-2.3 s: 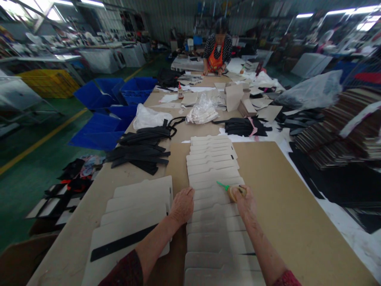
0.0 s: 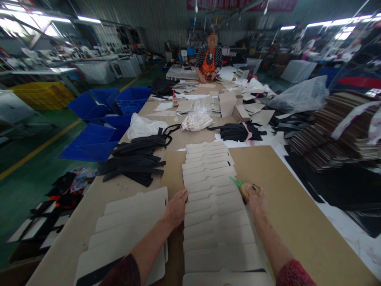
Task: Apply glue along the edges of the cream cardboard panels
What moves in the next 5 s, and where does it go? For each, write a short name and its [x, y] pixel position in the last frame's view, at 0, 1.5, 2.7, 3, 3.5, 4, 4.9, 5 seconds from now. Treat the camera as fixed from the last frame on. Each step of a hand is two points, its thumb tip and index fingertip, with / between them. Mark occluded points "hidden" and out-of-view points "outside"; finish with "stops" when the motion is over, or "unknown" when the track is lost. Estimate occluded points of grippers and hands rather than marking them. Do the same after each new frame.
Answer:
amber glue bottle with green nozzle: hidden [209, 196] [232, 182] [237, 179] [228, 180] [215, 183] [211, 183] [222, 179]
left hand: [181, 205]/[189, 193] [182, 209]/[189, 195] [182, 189]/[186, 182] stops

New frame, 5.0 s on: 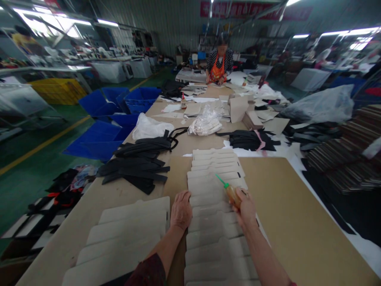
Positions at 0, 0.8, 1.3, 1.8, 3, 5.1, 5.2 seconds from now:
amber glue bottle with green nozzle: [233, 195] [214, 197] [222, 194] hidden [230, 184] hidden [244, 179]
left hand: [187, 202]/[192, 194] [187, 202]/[192, 195] [187, 202]/[192, 195] [186, 202]/[192, 194] [187, 202]/[192, 195] [187, 184]/[191, 177] [187, 184]/[191, 177]
right hand: [236, 187]/[239, 190] [216, 193]/[220, 191] [227, 188]/[227, 190] unknown

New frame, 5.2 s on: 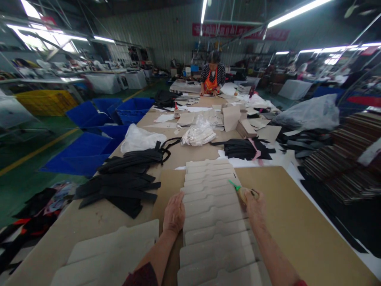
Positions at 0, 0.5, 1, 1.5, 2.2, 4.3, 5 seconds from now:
amber glue bottle with green nozzle: [243, 193] [237, 192] [231, 193] [223, 192] [208, 195] [243, 187] [236, 186]
right hand: [246, 190]/[251, 190] [240, 188]/[244, 188] [232, 189]/[236, 188] [224, 188]/[228, 187] [209, 191]/[213, 189] [246, 183]/[252, 184] [238, 181]/[242, 181]

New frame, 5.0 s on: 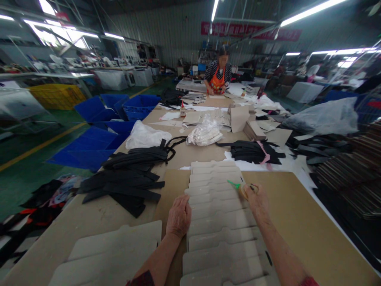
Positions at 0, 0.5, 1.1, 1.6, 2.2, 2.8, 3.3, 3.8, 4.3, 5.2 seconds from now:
amber glue bottle with green nozzle: [243, 191] [234, 190] [229, 188] [225, 186] [217, 190] [235, 193] [251, 195] [251, 185] [250, 184] [243, 182]
right hand: [247, 185]/[251, 185] [238, 185]/[241, 184] [230, 183]/[234, 182] [225, 180]/[229, 179] [219, 184]/[222, 183] unknown

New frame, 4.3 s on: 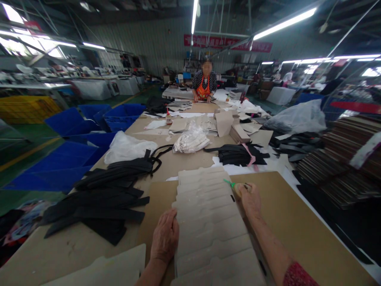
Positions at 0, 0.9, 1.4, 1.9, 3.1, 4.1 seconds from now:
amber glue bottle with green nozzle: [239, 189] [232, 188] [224, 188] [219, 188] [198, 193] hidden
right hand: [241, 184]/[245, 184] [234, 183]/[237, 182] [225, 183]/[228, 181] [219, 182]/[222, 181] [198, 187]/[201, 185] unknown

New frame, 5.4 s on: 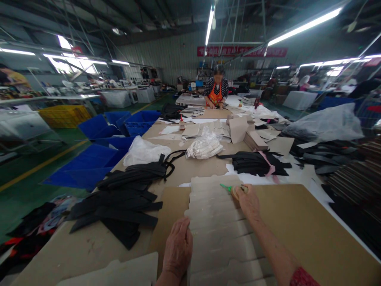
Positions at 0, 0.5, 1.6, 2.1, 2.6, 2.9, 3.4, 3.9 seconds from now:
amber glue bottle with green nozzle: [236, 191] [225, 193] [217, 196] [243, 195] [248, 189] [248, 187] [241, 186] [232, 186]
right hand: [238, 187]/[241, 186] [226, 188]/[229, 186] [221, 188]/[224, 189] [247, 190]/[251, 191] [251, 184]/[255, 185] [251, 180]/[255, 181] [244, 180]/[248, 180] [235, 180]/[238, 179]

